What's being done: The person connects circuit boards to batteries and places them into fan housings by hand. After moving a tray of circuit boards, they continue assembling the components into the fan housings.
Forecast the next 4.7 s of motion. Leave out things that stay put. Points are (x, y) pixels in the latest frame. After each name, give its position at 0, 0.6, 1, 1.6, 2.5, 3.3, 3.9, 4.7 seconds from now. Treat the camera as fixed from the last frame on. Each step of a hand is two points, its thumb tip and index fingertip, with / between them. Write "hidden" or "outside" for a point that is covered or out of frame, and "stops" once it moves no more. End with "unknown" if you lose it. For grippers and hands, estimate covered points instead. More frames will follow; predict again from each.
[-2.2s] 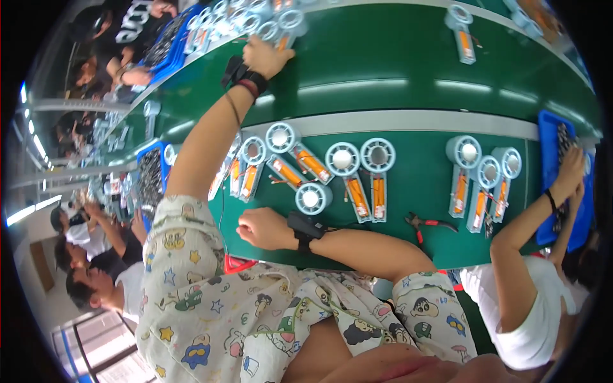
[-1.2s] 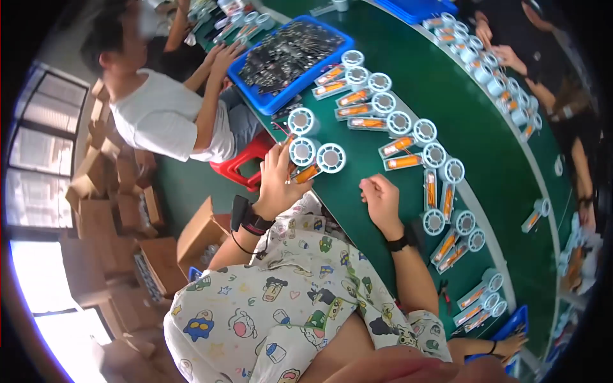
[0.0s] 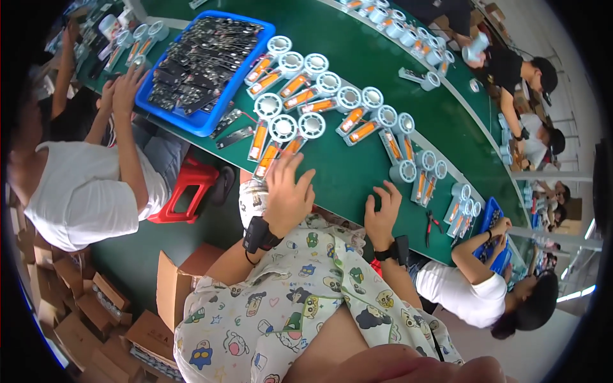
blue tray of circuit boards: (203, 69) (203, 69) (215, 61) (215, 61) (215, 59) (215, 65) (216, 67) (220, 45)
left hand: (311, 184)/(315, 171) (187, 108)/(171, 110) (180, 104)/(171, 109) (173, 102)/(159, 105) (158, 105)/(155, 89) (165, 104)/(156, 105) (163, 105)/(157, 108) (163, 79)/(137, 78)
right hand: (376, 197)/(381, 191) (371, 196)/(375, 189) (368, 173)/(371, 165) (333, 122)/(333, 118) (333, 166)/(333, 164) (273, 21)/(274, 13) (278, 24)/(279, 21) outside

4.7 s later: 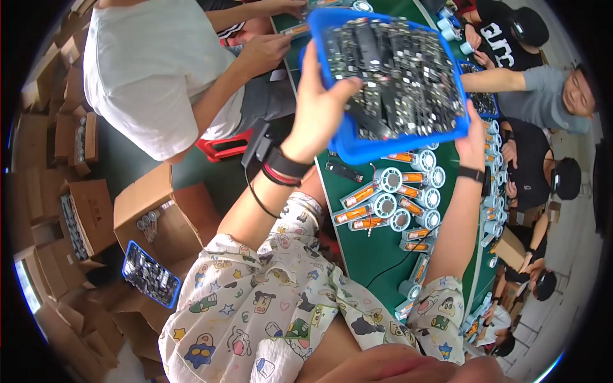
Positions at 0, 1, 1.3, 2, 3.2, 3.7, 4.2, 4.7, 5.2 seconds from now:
blue tray of circuit boards: (392, 81) (413, 170) (381, 111) (367, 90) stops
left hand: (359, 81)/(329, 38) (368, 154)/(358, 112) (323, 100)/(310, 71) (324, 82)/(311, 60) (352, 152)/(359, 142) (341, 131)/(346, 120) (343, 136)/(350, 128) (348, 148)/(353, 138) (347, 158)/(359, 135)
right hand: (468, 102)/(461, 100) (476, 223)/(474, 214) (443, 237)/(443, 231) (402, 274)/(402, 270) (376, 294)/(380, 293) (370, 292)/(374, 292) stops

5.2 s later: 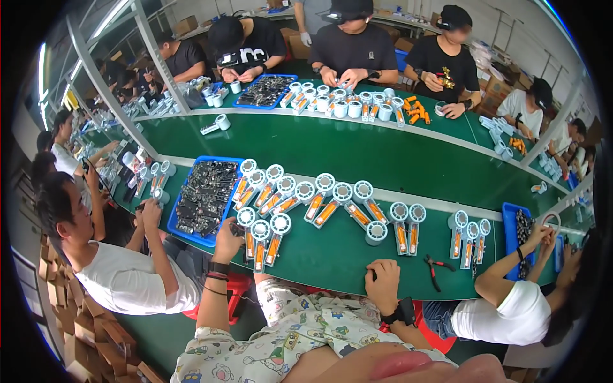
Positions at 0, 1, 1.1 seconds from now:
right hand: (371, 271)/(371, 268) (323, 259)/(321, 255) (323, 258)/(322, 253)

